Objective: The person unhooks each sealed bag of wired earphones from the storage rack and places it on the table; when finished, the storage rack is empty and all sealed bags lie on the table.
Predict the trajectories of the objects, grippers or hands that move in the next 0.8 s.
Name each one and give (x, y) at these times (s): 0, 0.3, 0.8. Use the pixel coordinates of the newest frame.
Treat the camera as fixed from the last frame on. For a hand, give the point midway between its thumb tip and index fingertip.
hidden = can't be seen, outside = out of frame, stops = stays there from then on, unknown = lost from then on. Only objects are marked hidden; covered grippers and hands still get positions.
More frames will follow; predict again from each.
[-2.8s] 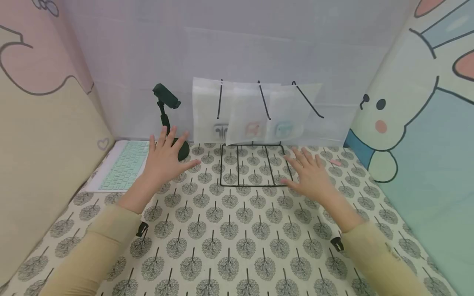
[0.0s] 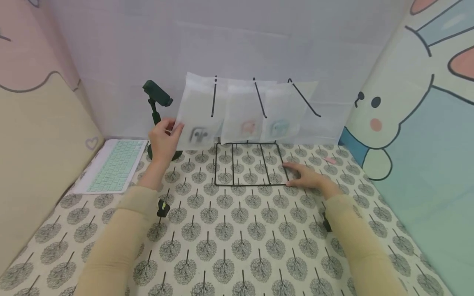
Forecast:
white bag with black earphones: (201, 113) (198, 113) (190, 114)
left hand: (179, 123) (174, 118) (163, 112)

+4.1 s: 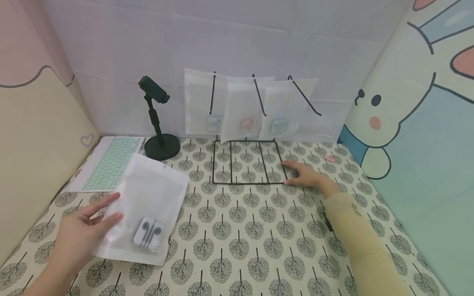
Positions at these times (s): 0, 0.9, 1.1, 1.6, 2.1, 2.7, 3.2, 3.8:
white bag with black earphones: (144, 209) (138, 224) (136, 225) (139, 226) (139, 226) stops
left hand: (119, 204) (117, 220) (116, 222) (118, 228) (119, 222) (146, 174) (178, 136) (194, 116)

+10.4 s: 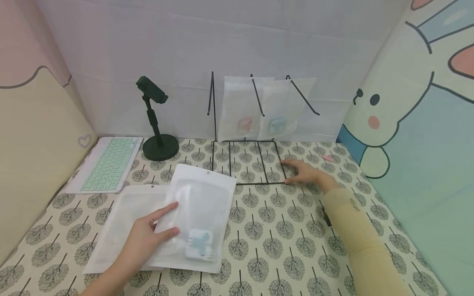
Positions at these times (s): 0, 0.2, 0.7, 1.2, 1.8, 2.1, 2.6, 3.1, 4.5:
white bag with blue earphones: (196, 217) (196, 222) (197, 227) (202, 227) stops
left hand: (178, 216) (180, 218) (182, 223) (185, 226) (182, 230) (181, 231) (181, 215) (201, 161) (230, 125)

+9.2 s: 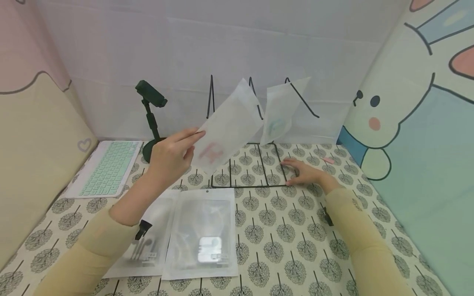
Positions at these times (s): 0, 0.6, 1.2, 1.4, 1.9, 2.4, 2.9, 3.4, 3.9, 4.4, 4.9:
white bag with pink earphones: (225, 127) (226, 138) (222, 142) (214, 145) (208, 166) (210, 190) (212, 214) (223, 228) (240, 231) (256, 236) (267, 237)
left hand: (197, 139) (191, 148) (186, 153) (181, 158) (181, 176) (187, 195) (193, 214) (203, 229) (220, 238) (235, 238) (244, 237)

